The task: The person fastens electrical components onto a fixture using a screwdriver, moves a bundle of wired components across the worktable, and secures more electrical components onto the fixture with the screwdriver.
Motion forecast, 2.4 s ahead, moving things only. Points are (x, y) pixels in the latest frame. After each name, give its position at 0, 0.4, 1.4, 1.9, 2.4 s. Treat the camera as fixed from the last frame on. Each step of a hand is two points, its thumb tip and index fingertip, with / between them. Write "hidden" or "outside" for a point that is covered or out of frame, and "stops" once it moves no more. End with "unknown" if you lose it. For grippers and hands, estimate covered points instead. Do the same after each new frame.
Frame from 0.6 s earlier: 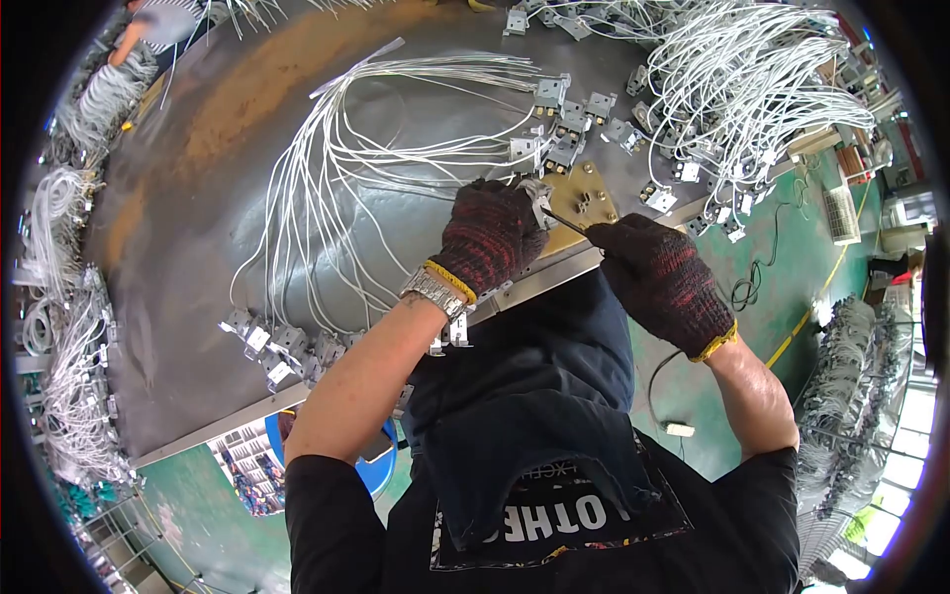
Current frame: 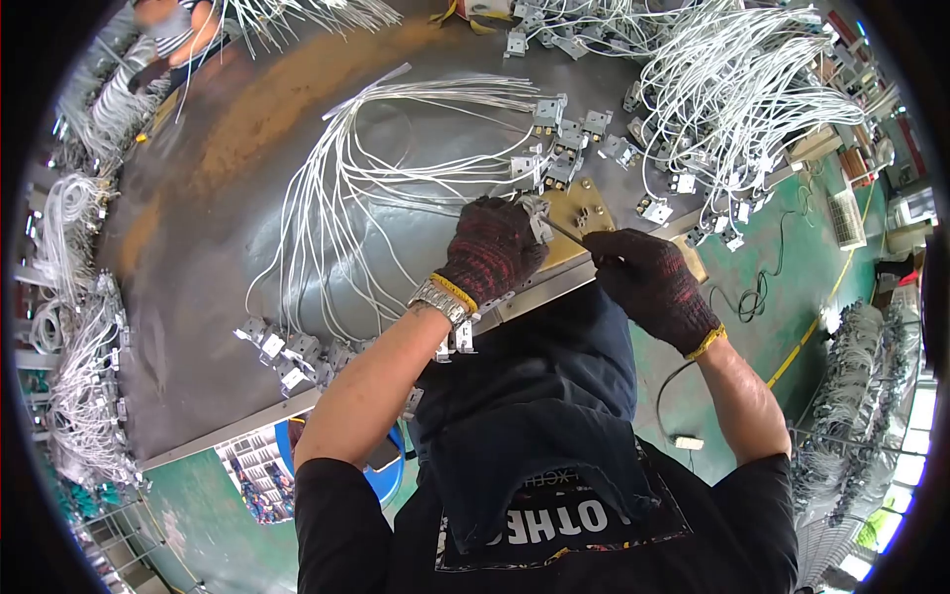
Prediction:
screwdriver: (574, 239) (587, 239) (568, 174) (583, 196) (551, 203)
metal electrical component with white wire: (536, 217) (510, 246) (471, 243) hidden hidden
metal electrical component with white wire: (561, 166) (561, 166) (536, 198) (540, 222) (533, 224)
left hand: (546, 249)/(528, 220) (538, 284)/(519, 238) (491, 277)/(480, 246) (518, 274)/(514, 218) (523, 265)/(505, 238)
right hand: (605, 275)/(591, 244) (591, 277)/(585, 254) (560, 198)/(562, 201) (553, 233)/(557, 222) (545, 229)/(552, 216)

